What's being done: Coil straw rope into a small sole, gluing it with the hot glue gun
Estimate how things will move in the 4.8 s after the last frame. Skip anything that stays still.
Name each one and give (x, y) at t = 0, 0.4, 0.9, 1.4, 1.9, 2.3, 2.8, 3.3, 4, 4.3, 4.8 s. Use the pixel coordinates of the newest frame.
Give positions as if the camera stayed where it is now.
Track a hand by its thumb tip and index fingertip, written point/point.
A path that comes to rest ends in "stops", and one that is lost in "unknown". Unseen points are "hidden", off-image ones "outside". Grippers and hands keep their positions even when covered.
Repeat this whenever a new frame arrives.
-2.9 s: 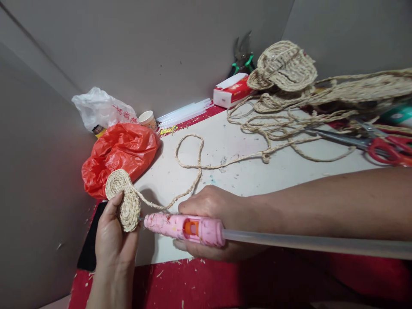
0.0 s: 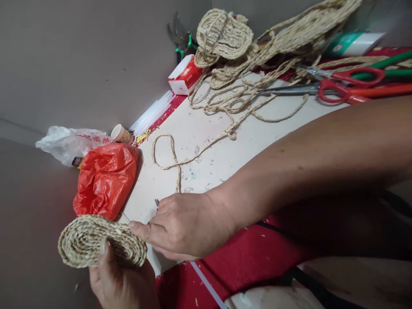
coiled straw sole: (102, 240) (99, 244) (102, 240) (96, 242) (92, 239) (93, 241) (106, 252) (132, 232) (151, 243) (154, 249) (157, 249)
braided straw rope: (178, 172) (178, 172) (178, 172) (178, 172) (178, 172) (180, 174) (181, 171) (172, 152) (175, 163) (177, 166) (178, 166)
left hand: (137, 243)/(111, 239) (142, 247)/(112, 237) (142, 242)/(110, 231) (130, 233)/(101, 230) (110, 239)/(79, 245) (115, 240)/(83, 234) (146, 232)/(119, 228) unknown
right hand: (159, 249)/(135, 231) (160, 246)/(140, 235) (162, 244)/(143, 228) (155, 238)/(142, 230) (154, 226)/(143, 226) (153, 209)/(138, 210) (147, 214)/(128, 211) (141, 191)/(119, 186) (151, 216)/(123, 211) (153, 224)/(133, 226) (153, 227)/(144, 229)

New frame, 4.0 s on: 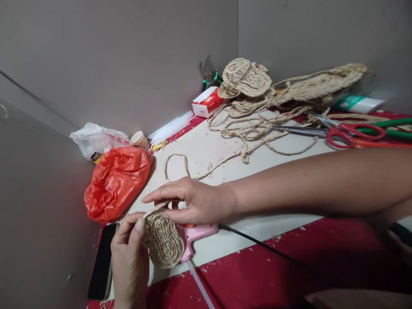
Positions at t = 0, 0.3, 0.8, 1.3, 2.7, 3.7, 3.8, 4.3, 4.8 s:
coiled straw sole: (162, 239) (164, 244) (165, 247) (162, 241) (156, 256) (158, 224) (159, 227) (152, 229) (141, 219)
braided straw rope: (188, 173) (187, 177) (188, 177) (188, 175) (190, 174) (180, 170) (179, 169) (182, 176) (184, 185)
left hand: (140, 221)/(142, 218) (142, 225)/(145, 226) (141, 229)/(142, 230) (139, 231)/(140, 220) (142, 230)/(132, 220) (143, 219)/(144, 201) (152, 219)/(151, 203) (152, 220)/(154, 206) (140, 210)/(139, 200)
right hand: (167, 213)/(143, 203) (168, 220)/(149, 218) (166, 224)/(156, 225) (163, 221)/(155, 220) (169, 222)/(150, 217) (160, 204)/(144, 195) (160, 206)/(143, 197) (160, 215)/(141, 193) (160, 223)/(144, 195)

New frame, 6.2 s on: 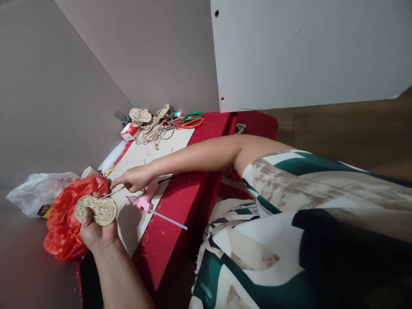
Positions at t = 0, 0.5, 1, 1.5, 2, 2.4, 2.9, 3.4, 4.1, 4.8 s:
coiled straw sole: (96, 209) (77, 227) (85, 226) (102, 218) (111, 216) (111, 214) (114, 214) (109, 215) stops
braided straw rope: (116, 190) (113, 172) (134, 188) (122, 204) (123, 203) (124, 200) (132, 205) (138, 174) (138, 170) (144, 166)
left hand: (85, 207)/(88, 199) (68, 214)/(79, 204) (75, 222)/(76, 213) (95, 212)/(97, 205) (104, 209)/(108, 204) (104, 208)/(105, 205) (106, 208)/(109, 204) (100, 209)/(107, 200) (113, 206)/(109, 201) unknown
right hand: (131, 187)/(112, 189) (138, 135)/(136, 131) (132, 161)/(134, 160) (102, 202)/(107, 204) (106, 199)/(113, 203) (113, 197)/(114, 201) (118, 199)/(120, 200) (119, 205)/(123, 208) (116, 207)/(122, 203) (120, 211)/(128, 206)

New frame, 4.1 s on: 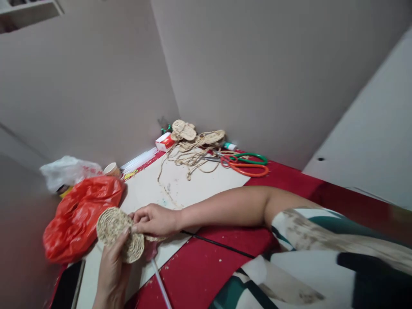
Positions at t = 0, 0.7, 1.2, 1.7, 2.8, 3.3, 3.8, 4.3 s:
coiled straw sole: (120, 233) (119, 232) (118, 231) (116, 231) (113, 235) (135, 261) (147, 257) (150, 260)
pink hot glue gun: (151, 249) (151, 249) (151, 249) (151, 249) (167, 221) (165, 202) (169, 214) (174, 225)
braided straw rope: (169, 196) (177, 189) (154, 228) (150, 237) (181, 185) stops
right hand: (132, 231)/(139, 229) (133, 234)/(143, 232) (138, 212)/(147, 212) (174, 241)/(172, 234) (176, 227)/(166, 226) (162, 217)/(164, 223) unknown

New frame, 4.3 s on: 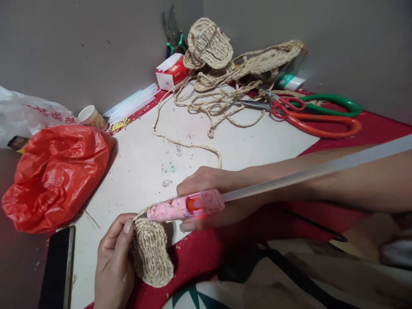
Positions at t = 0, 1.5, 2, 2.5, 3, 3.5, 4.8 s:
coiled straw sole: (153, 251) (168, 260) (171, 260) (172, 258) (172, 256) (164, 253) (150, 248)
pink hot glue gun: (187, 206) (199, 209) (200, 217) (200, 216) (201, 212) (201, 202) (200, 197)
left hand: (134, 221)/(134, 219) (148, 233)/(148, 236) (151, 236)/(150, 236) (165, 244)/(155, 235) (177, 252)/(173, 225) (166, 245)/(160, 216) (140, 234)/(139, 226)
right hand: (186, 230)/(200, 211) (199, 234)/(212, 213) (208, 245)/(216, 219) (207, 243)/(218, 219) (204, 236)/(218, 213) (202, 221)/(216, 205) (200, 225)/(217, 204)

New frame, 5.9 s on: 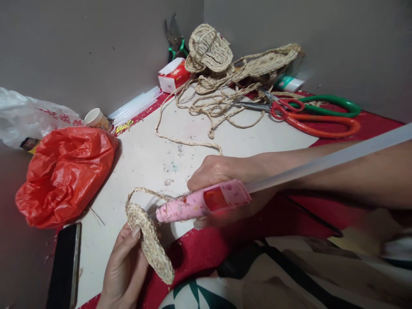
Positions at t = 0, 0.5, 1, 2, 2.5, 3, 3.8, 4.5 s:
coiled straw sole: (150, 243) (149, 242) (150, 241) (107, 239) (112, 245) (119, 253) (115, 259) (119, 255)
pink hot glue gun: (203, 202) (204, 207) (204, 210) (188, 210) (180, 252) stops
braided straw rope: (154, 194) (154, 194) (154, 194) (154, 194) (131, 189) (134, 199) (136, 201) (139, 200)
left hand: (142, 230)/(139, 222) (142, 229)/(138, 220) (140, 228)/(138, 219) (93, 240)/(88, 219) (106, 242)/(104, 223) (108, 246)/(108, 224) (110, 247)/(108, 220) (112, 243)/(107, 213)
right hand: (199, 225)/(220, 203) (202, 227)/(222, 203) (206, 230)/(222, 209) (204, 219)/(198, 203) (114, 236)/(68, 214) (120, 226)/(98, 233) (125, 233)/(100, 231) (122, 227)/(106, 223)

